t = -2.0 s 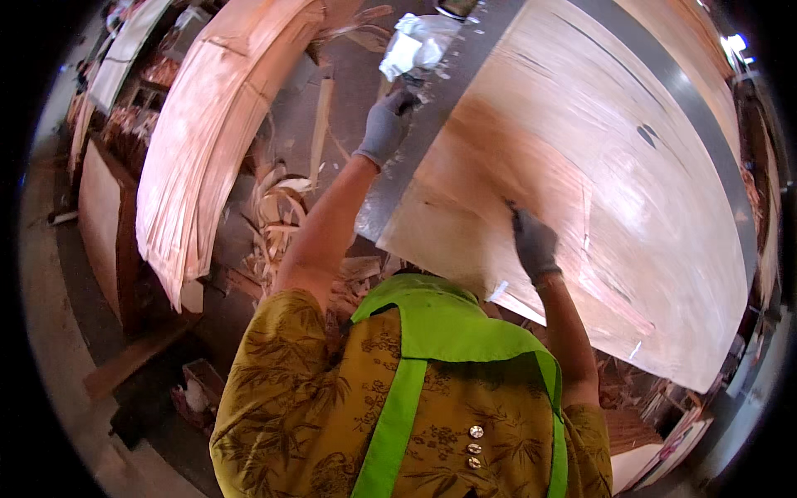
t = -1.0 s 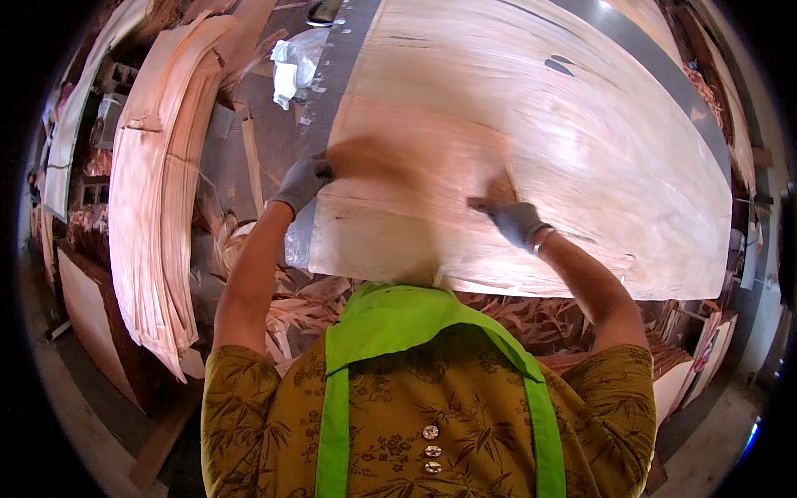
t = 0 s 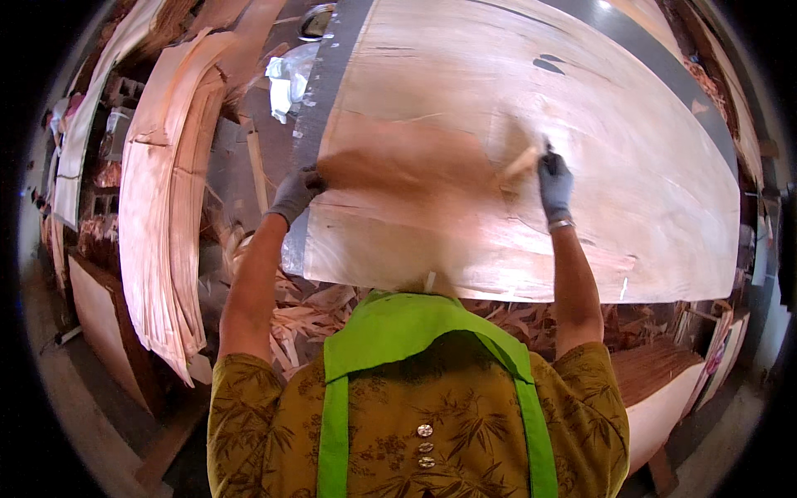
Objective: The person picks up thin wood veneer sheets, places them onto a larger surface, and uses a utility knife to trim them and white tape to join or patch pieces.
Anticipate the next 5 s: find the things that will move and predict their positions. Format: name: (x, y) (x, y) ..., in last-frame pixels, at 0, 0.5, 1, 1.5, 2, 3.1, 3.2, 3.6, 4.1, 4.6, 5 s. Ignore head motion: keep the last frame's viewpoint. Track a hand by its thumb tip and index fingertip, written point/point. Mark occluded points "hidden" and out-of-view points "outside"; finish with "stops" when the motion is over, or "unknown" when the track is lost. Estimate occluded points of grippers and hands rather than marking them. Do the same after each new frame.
black utility knife: (549, 153) (528, 239) (620, 178) (713, 104) hidden (649, 87) (654, 86) (609, 289) (425, 261) (400, 216) (367, 209)
white tape strip: hidden hidden hidden hidden hidden (617, 141) (619, 159) (572, 269) (400, 253) (369, 213) (339, 230)
short veneer offcut strip: (518, 168) (521, 226) (584, 304) hidden hidden hidden hidden hidden hidden hidden hidden
left hand: (319, 187)/(320, 181) (321, 180)/(321, 175) (331, 182)/(329, 178) (283, 139)/(287, 123) (196, 159)/(194, 127) (621, 8)/outside (632, 27)/(619, 10) (360, 295)/(372, 287) (355, 246)/(361, 237) (340, 225)/(342, 210) (328, 217)/(338, 196)
right hand: (541, 158)/(544, 157) (534, 241)/(540, 233) (612, 353)/(615, 360) (702, 97)/(708, 91) unknown

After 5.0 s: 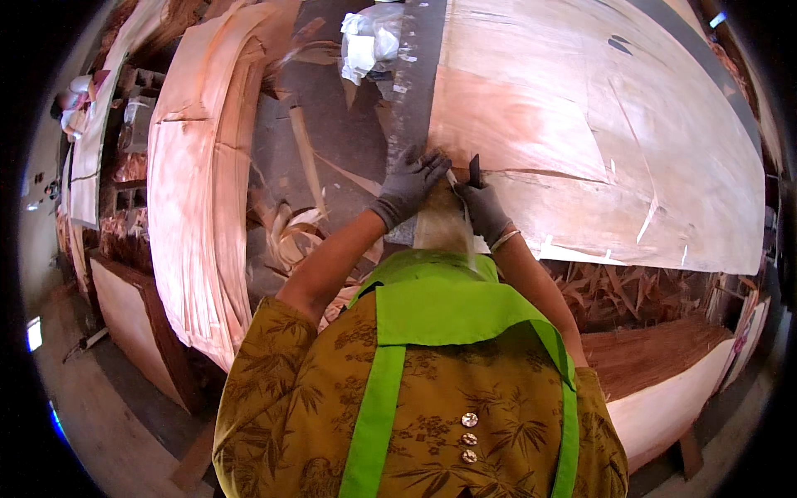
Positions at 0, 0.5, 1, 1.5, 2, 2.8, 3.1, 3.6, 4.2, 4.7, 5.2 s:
black utility knife: (474, 173) (452, 203) (530, 175) (525, 182) (486, 68) (563, 104) (549, 138) (616, 192) (595, 197) (595, 122) (596, 142)
white tape strip: (458, 193) (437, 206) (511, 219) (501, 183) (471, 81) (550, 105) (544, 128) (606, 175) (594, 183) hidden hidden
left hand: (430, 182)/(444, 159) (432, 182)/(446, 167) (491, 187)/(508, 173) (459, 138)/(470, 128) (450, 92)/(460, 77) (523, 106)/(539, 98) (521, 106)/(537, 97) (576, 185)/(585, 171) (580, 183)/(597, 182) (540, 126)/(551, 118) (546, 128)/(556, 123)
right hand: (455, 185)/(469, 158) (444, 209)/(440, 207) (512, 180)/(511, 188) (511, 192)/(506, 196) (468, 76)/(472, 87) (549, 110)/(549, 107) (533, 143)/(528, 145) (599, 185)/(597, 187) (581, 191)/(575, 192) (581, 122)/(582, 125) (584, 151)/(594, 156)

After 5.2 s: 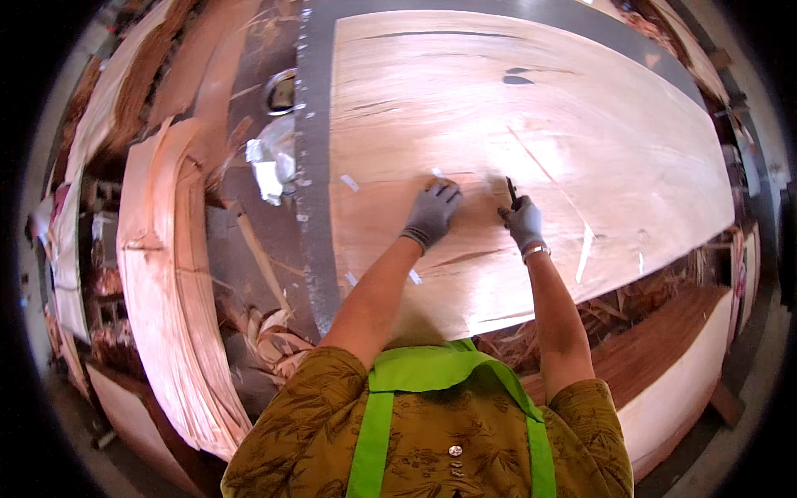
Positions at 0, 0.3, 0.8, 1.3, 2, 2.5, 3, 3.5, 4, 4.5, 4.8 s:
black utility knife: (512, 193) (588, 293) (634, 276) (655, 260) (665, 262) (633, 298) (651, 271) (659, 269) (640, 248) (606, 215) (555, 247)
large pale veneer sheet: (523, 168) (523, 168) (566, 172) (579, 162) (581, 163) (557, 176) (530, 186) (541, 179) (546, 175) (498, 137) (498, 137)
small reddish veneer patch: (417, 224) (417, 224) (417, 224) (455, 229) (458, 239) (396, 262) (408, 304) (422, 281) (437, 290) (411, 285) (411, 285)
left hand: (450, 207)/(460, 197) (446, 205)/(457, 194) (448, 214)/(443, 195) (529, 303)/(533, 314) (506, 304)/(507, 307) (464, 341)/(471, 342) (512, 318)/(514, 317) (526, 320)/(526, 320) (563, 305)/(547, 314) (582, 273)/(579, 269) (506, 362)/(500, 359)
right hand: (501, 207)/(513, 208) (576, 292)/(572, 293) (635, 267)/(620, 273) (652, 250)/(644, 254) (660, 255)/(656, 262) (632, 288)/(628, 292) (651, 266)/(653, 258) (654, 264)/(655, 260) (664, 228)/(665, 226) (602, 221)/(599, 225) (551, 257)/(553, 255)

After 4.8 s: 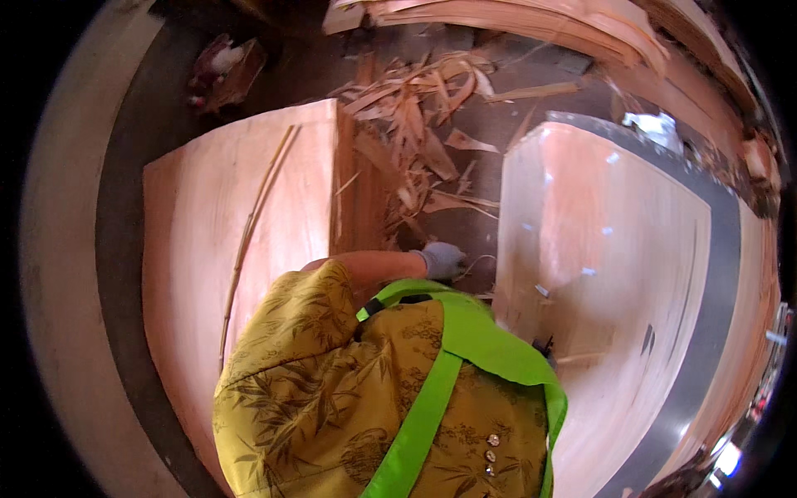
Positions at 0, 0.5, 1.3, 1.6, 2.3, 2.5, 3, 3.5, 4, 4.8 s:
black utility knife: (547, 347) (572, 303) (608, 215) (594, 183) (578, 49) (571, 26) outside outside (551, 30) (407, 351)
long reddish veneer sheet with a knot: outside outside outside outside outside outside outside outside (603, 77) (589, 184)
left hand: (459, 273)/(459, 269) (380, 157)/(375, 154) (453, 34)/(445, 36) outside outside outside outside outside outside (661, 103)/(668, 115)
right hand: (541, 341)/(536, 345) (574, 339)/(565, 347) (610, 205)/(599, 211) (579, 173)/(581, 182) (563, 103)/(561, 104) (563, 56)/(562, 59) outside outside (565, 32)/(552, 28) (429, 361)/(435, 344)

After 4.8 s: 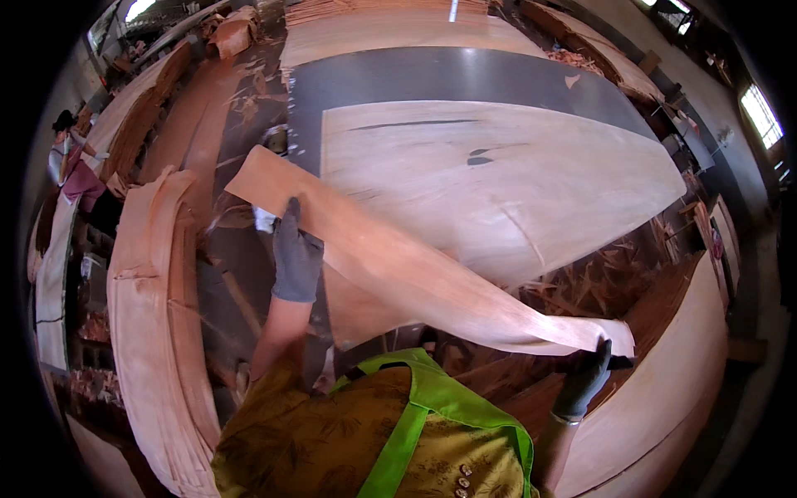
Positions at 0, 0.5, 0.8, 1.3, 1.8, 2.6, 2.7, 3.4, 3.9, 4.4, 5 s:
black utility knife: (605, 362) (637, 221) (617, 222) (587, 228) (602, 228) (556, 203) (556, 180) (528, 161) (520, 138) (498, 123) (464, 113)
long reddish veneer sheet with a knot: (411, 280) (474, 166) (476, 181) (481, 199) (481, 201) (487, 199) (496, 189) (483, 202) (445, 176) (425, 165) (412, 162)
left hand: (292, 205)/(297, 192) (377, 137)/(380, 137) (394, 188)/(399, 196) (399, 258)/(383, 255) (379, 241)/(366, 247) (367, 191)/(365, 186) (371, 187)/(369, 181) (384, 223)/(372, 220) (327, 172)/(320, 171) (323, 162)/(303, 156) (333, 152)/(329, 146)
right hand: (604, 345)/(592, 348) (637, 200)/(635, 210) (618, 203)/(610, 198) (577, 216)/(579, 222) (596, 218)/(594, 224) (549, 204)/(551, 202) (553, 185)/(554, 173) (526, 163)/(522, 159) (517, 141)/(515, 138) (498, 124)/(495, 122) (467, 118)/(459, 111)

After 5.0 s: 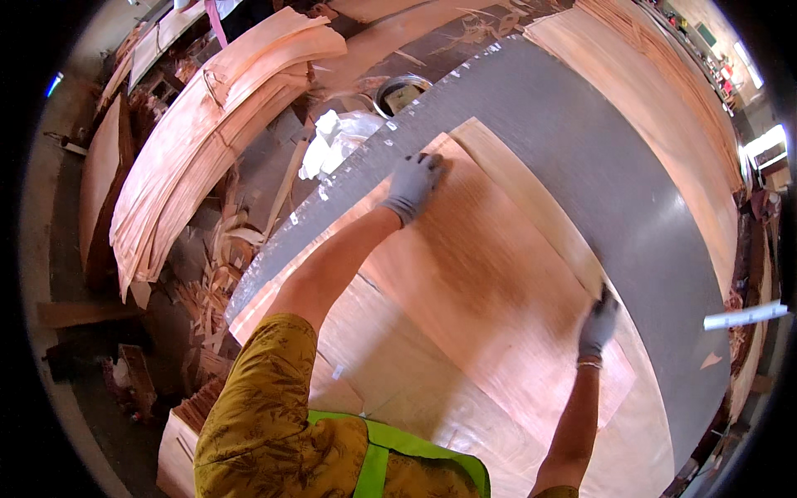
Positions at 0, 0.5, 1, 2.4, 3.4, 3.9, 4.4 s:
black utility knife: (604, 295) (451, 145) (506, 196) (550, 294) (514, 267) (557, 327) (611, 378)
long reddish veneer sheet with a knot: (486, 280) (489, 279) (490, 287) (485, 287) (491, 294) (512, 332) (512, 332)
left hand: (432, 171)/(438, 159) (440, 169)/(444, 153) (444, 172)/(447, 154) (445, 204)/(449, 190) (413, 185)/(415, 171) (491, 252)/(504, 227) (483, 247)/(499, 224)
right hand: (598, 303)/(604, 286) (462, 157)/(464, 156) (510, 208)/(515, 208) (549, 304)/(552, 301) (516, 274)/(517, 264) (561, 331)/(559, 324) (614, 385)/(617, 383)

